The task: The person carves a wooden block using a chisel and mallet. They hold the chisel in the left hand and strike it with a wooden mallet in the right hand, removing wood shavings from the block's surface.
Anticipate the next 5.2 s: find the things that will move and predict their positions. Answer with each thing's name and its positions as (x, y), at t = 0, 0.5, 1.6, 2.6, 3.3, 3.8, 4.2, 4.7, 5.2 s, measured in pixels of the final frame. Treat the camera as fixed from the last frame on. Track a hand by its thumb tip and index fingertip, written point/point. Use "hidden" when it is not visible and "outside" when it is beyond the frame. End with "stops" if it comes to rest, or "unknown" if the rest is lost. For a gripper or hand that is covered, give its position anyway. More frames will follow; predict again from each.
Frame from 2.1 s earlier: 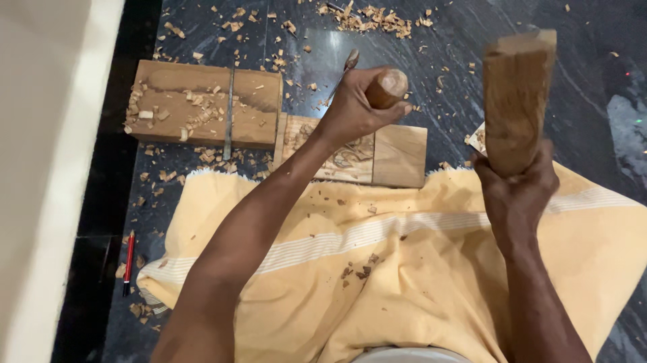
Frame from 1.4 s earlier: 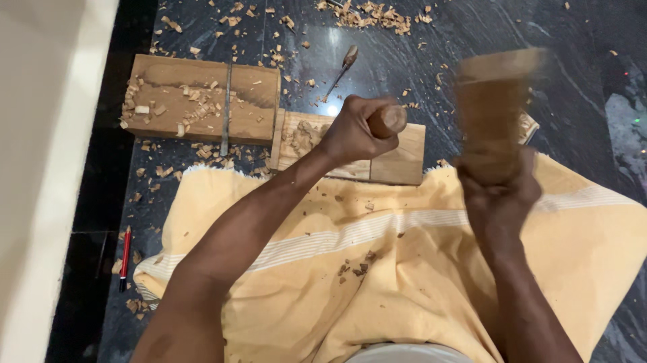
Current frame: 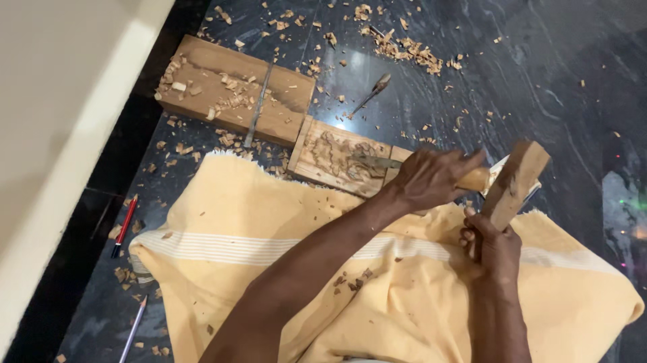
wooden-handled chisel: (425, 171) (407, 166) (403, 160) (407, 160) (403, 163) (399, 160) (410, 164) (403, 153) (404, 151)
wooden block mallet: (511, 194) (507, 186) (503, 177) (527, 177) (485, 173) (494, 172) (525, 171) (526, 158) (504, 152)
left hand: (465, 187)/(481, 149) (442, 173)/(444, 158) (430, 167)/(434, 153) (432, 166)/(438, 151) (431, 167)/(441, 151) (426, 169)/(434, 151) (435, 172)/(443, 159) (430, 159)/(436, 143) (430, 154)/(439, 132)
right hand: (470, 211)/(474, 215) (468, 206)/(475, 210) (453, 210)/(479, 199) (466, 204)/(498, 197) (454, 205)/(480, 200) (452, 208)/(480, 196) (468, 203)/(500, 192) (463, 196)/(495, 184) (454, 191)/(474, 181)

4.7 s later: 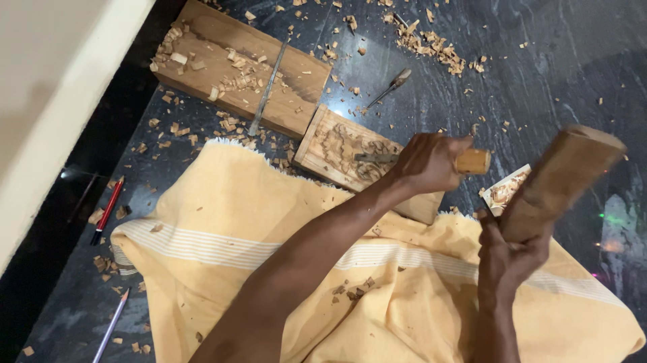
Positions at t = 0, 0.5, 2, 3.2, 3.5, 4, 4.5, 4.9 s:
wooden-handled chisel: (425, 159) (425, 157) (422, 154) (422, 157) (424, 150) (422, 147) (419, 154) (421, 135)
wooden block mallet: (556, 187) (534, 176) (559, 186) (556, 185) (572, 179) (568, 164) (551, 179) (582, 171)
left hand: (453, 170)/(462, 155) (452, 164)/(465, 144) (448, 164)/(463, 141) (451, 173)/(462, 148) (453, 163)/(466, 136) (452, 155)/(456, 141) (449, 170)/(466, 139) (453, 148)/(460, 126)
right hand: (482, 214)/(517, 207) (473, 207)/(495, 200) (485, 210)/(516, 203) (487, 209)/(516, 206) (491, 204)/(522, 202) (485, 196)/(515, 191) (487, 207)/(518, 199) (495, 194)/(527, 189)

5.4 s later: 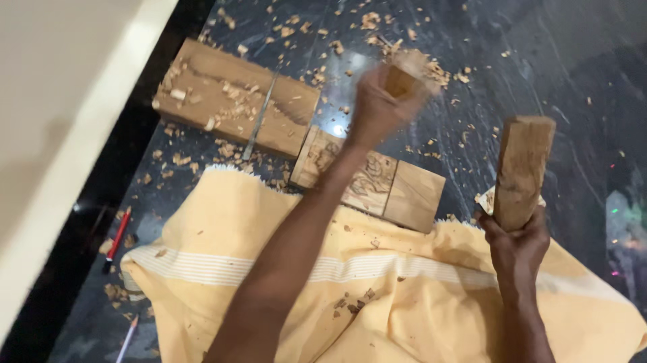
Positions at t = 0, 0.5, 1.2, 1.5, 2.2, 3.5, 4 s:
wooden-handled chisel: (386, 96) (335, 107) (359, 110) (357, 109) (357, 113) (349, 102) (359, 115)
wooden block mallet: (522, 175) (519, 198) (542, 114) (421, 32) (403, 36) (480, 72) (554, 122)
left hand: (424, 96)/(416, 78) (352, 74)/(347, 76) (386, 88)/(387, 81) (383, 88)/(382, 85) (382, 90)/(380, 87) (364, 76)/(363, 71) (379, 95)/(379, 92)
right hand: (477, 212)/(507, 203) (473, 227)/(496, 223) (478, 154)/(527, 129) (446, 79)/(478, 48) (449, 72)/(458, 38) (491, 114)/(524, 102) (521, 140)/(568, 142)

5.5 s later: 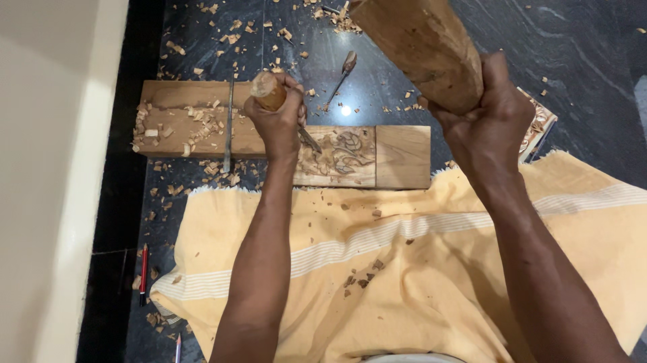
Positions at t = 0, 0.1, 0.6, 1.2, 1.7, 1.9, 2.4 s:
wooden-handled chisel: (288, 114) (288, 114) (287, 113) (290, 118) (296, 116) (295, 114) (274, 113)
wooden block mallet: (425, 50) (427, 50) (414, 45) (279, 61) (286, 43) (290, 16) (373, 22)
left hand: (297, 87)/(292, 84) (296, 87)/(293, 84) (297, 86)/(295, 84) (301, 91)/(296, 87) (309, 90)/(302, 86) (311, 95)/(306, 89) (281, 83)/(275, 81)
right hand: (425, 96)/(464, 78) (423, 96)/(464, 80) (401, 87)/(447, 62) (342, 33)/(337, 21) (351, 47)/(346, 18) (347, 44)/(350, 14) (367, 63)/outside

